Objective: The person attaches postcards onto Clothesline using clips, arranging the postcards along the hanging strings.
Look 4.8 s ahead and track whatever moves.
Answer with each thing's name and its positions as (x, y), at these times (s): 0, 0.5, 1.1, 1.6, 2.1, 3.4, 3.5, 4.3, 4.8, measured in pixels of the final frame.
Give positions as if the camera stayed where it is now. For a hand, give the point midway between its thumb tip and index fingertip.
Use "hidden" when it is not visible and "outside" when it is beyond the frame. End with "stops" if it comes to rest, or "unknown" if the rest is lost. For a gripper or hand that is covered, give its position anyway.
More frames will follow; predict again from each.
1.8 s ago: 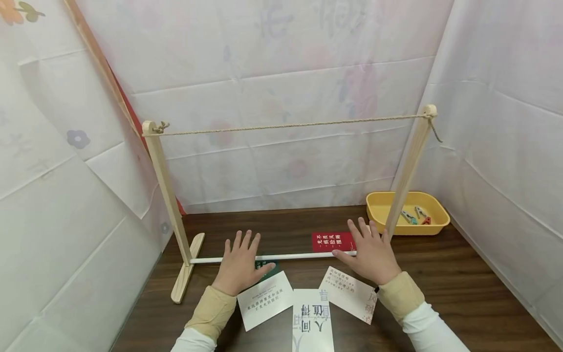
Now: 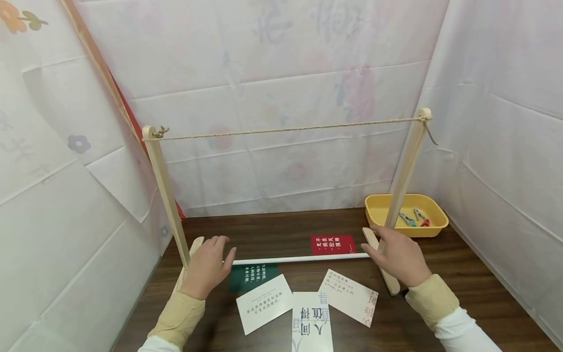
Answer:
left hand: (223, 247) (206, 243) (187, 238) (171, 229) (161, 221) (163, 212) (164, 211) (171, 210) (170, 203)
right hand: (360, 238) (370, 238) (381, 238) (393, 237) (401, 233) (398, 229) (398, 229) (396, 230) (392, 230)

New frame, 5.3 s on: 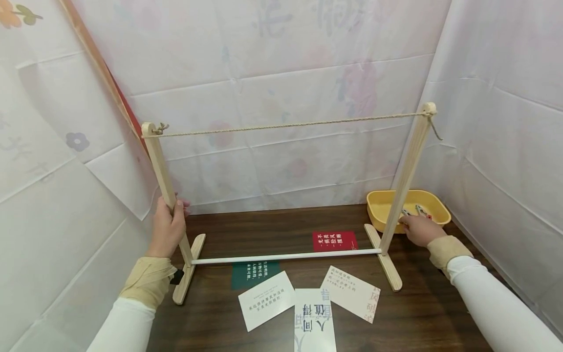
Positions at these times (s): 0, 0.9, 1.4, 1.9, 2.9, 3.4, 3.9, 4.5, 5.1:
yellow plastic basket of clips: (409, 211) (410, 212) (417, 216) (424, 226) (439, 248) (438, 258) stops
right hand: (394, 227) (394, 228) (392, 231) (393, 235) (393, 240) (393, 242) (393, 242) (392, 241) (397, 236)

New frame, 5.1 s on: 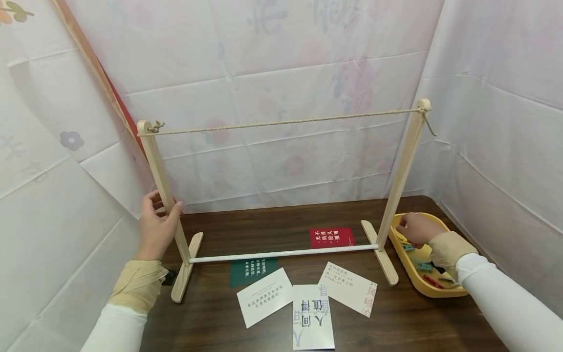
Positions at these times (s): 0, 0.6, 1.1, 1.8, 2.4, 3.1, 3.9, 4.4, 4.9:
left hand: (162, 197) (156, 208) (185, 218) (226, 238) (241, 259) (252, 279) (258, 294) stops
right hand: (393, 232) (400, 230) (404, 236) (410, 249) (410, 258) (409, 259) (408, 260) (409, 263) (406, 257)

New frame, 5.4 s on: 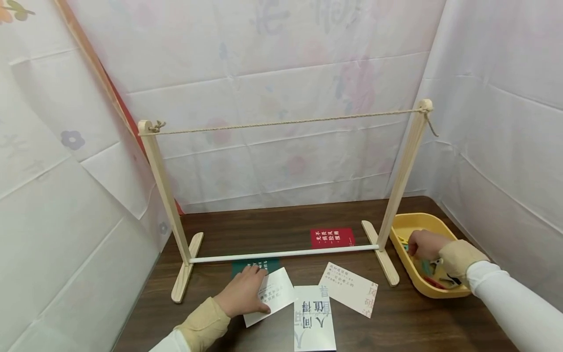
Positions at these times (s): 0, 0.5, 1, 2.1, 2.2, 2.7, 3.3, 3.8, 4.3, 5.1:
white postcard with small dark text: (267, 296) (267, 295) (266, 293) (263, 285) (262, 284) (257, 272) (250, 256) (243, 249) (236, 241) hidden
light blue clip: hidden hidden (415, 248) (415, 237) (414, 234) (410, 229) (403, 225) (395, 225) (382, 225) hidden
left hand: (261, 295) (262, 293) (261, 286) (255, 277) (254, 276) (246, 266) (237, 252) (227, 246) (219, 240) unknown
right hand: (410, 257) (410, 255) (408, 253) (405, 240) (404, 239) (400, 232) (394, 228) (386, 228) (375, 227) unknown

